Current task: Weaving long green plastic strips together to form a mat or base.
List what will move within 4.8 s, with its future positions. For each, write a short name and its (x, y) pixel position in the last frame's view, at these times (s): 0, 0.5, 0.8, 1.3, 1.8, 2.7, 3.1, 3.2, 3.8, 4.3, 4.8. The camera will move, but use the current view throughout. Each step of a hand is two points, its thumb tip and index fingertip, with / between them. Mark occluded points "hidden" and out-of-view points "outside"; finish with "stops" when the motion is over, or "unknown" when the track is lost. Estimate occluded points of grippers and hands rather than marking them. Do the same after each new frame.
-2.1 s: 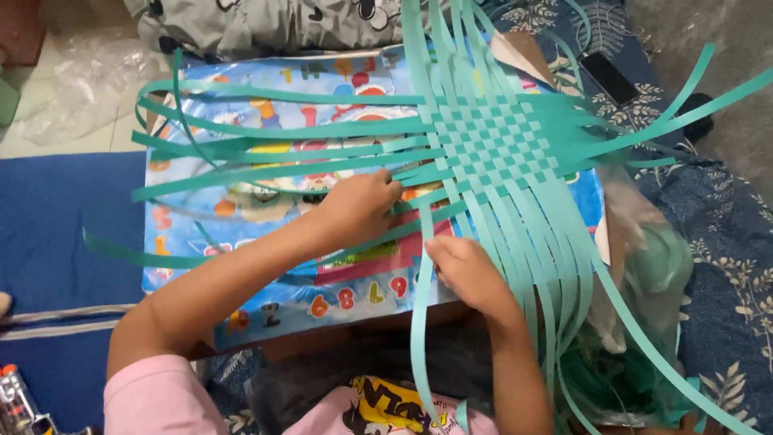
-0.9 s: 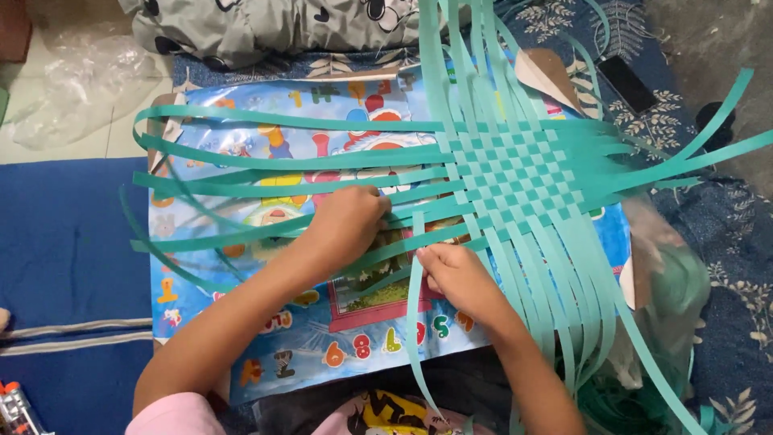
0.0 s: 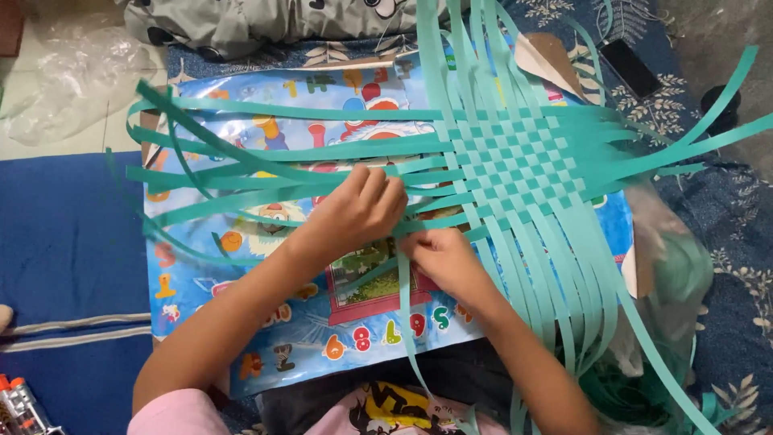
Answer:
light green plastic strip: (405, 284) (403, 283) (402, 283) (400, 282) (401, 284) (398, 275) (393, 277) (391, 274) (382, 276) (386, 272) (384, 266)
left hand: (385, 178)/(378, 190) (380, 180)/(381, 181) (375, 180)/(381, 170) (386, 180)/(389, 174) (378, 187)/(380, 175) (349, 181)/(352, 158) (368, 154)/(354, 167) (355, 151)/(359, 154) (362, 154)/(361, 138) (362, 147)/(367, 131) (364, 117)/(364, 117)
right hand: (409, 248)/(407, 269) (401, 247)/(386, 248) (400, 238)/(387, 243) (398, 234)/(385, 231) (396, 234)/(383, 228) (391, 242)/(383, 253) (389, 238)/(380, 247) (388, 233)/(383, 244) (379, 217)/(371, 232) stops

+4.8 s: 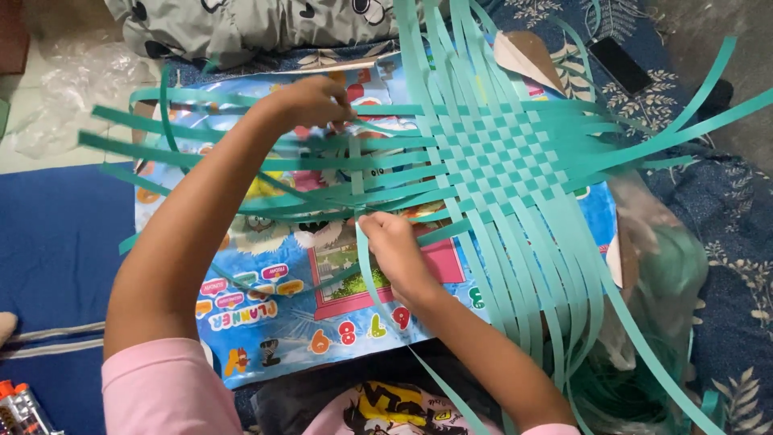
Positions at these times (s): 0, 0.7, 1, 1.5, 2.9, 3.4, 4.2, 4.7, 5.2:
light green plastic strip: (366, 266) (364, 258) (360, 229) (360, 222) (405, 181) (418, 159) (442, 197) stops
left hand: (347, 121)/(348, 121) (348, 138)/(347, 135) (353, 111)/(350, 104) (369, 107)/(355, 101) outside outside (343, 81)/(355, 71) (142, 334)/(128, 276) (163, 265)/(77, 229)
right hand: (360, 219)/(351, 236) (367, 212)/(353, 220) (362, 233)/(355, 246) (366, 265)/(353, 264) unknown

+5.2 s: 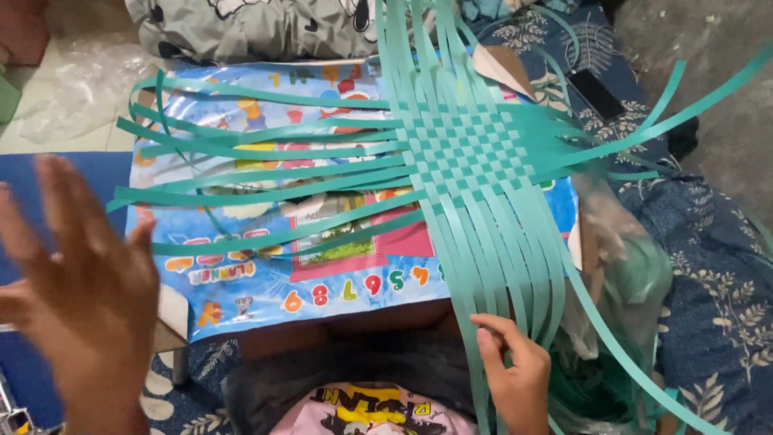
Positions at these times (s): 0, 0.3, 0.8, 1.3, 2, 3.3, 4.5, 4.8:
left hand: (151, 216)/(78, 170) (338, 272)/(345, 230) (442, 289)/(429, 238) (452, 260)/(425, 219) (415, 246)/(425, 219) (406, 214)/(407, 208) (423, 260)/(423, 231) (421, 265)/(414, 255)
right hand: (478, 339)/(474, 325) (500, 333)/(496, 313) (525, 237)/(529, 208) (532, 215)/(539, 187) (529, 202)/(541, 182) (551, 184)/(550, 181) (564, 221)/(565, 198) (608, 298)/(611, 271)

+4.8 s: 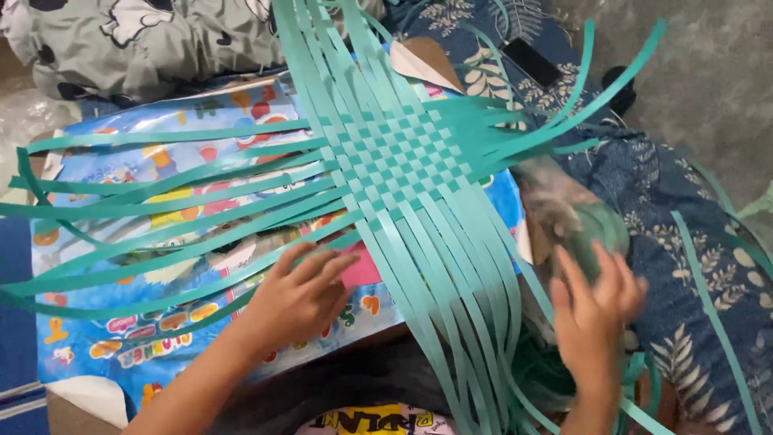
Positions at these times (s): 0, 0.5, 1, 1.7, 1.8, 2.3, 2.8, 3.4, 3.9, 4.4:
light green plastic strip: (715, 320) (715, 320) (715, 320) (715, 320) (715, 320) (711, 340) (684, 323) (292, 392) (313, 277) (297, 250)
left hand: (350, 291)/(342, 281) (373, 329)/(390, 298) (366, 325)/(383, 297) (367, 313)/(383, 288) (368, 314)/(384, 290) (371, 320)/(386, 296) (375, 325)/(393, 303) (352, 264)/(399, 268) (107, 64)/(110, 51) (66, 60)/(70, 72)
right hand: (549, 288)/(550, 261) (538, 394)/(562, 388) (554, 392)/(570, 387) (699, 352)/(764, 354) (704, 366)/(767, 367) (689, 332)/(700, 348) (694, 238)/(688, 219) (397, 423)/(383, 405) unknown

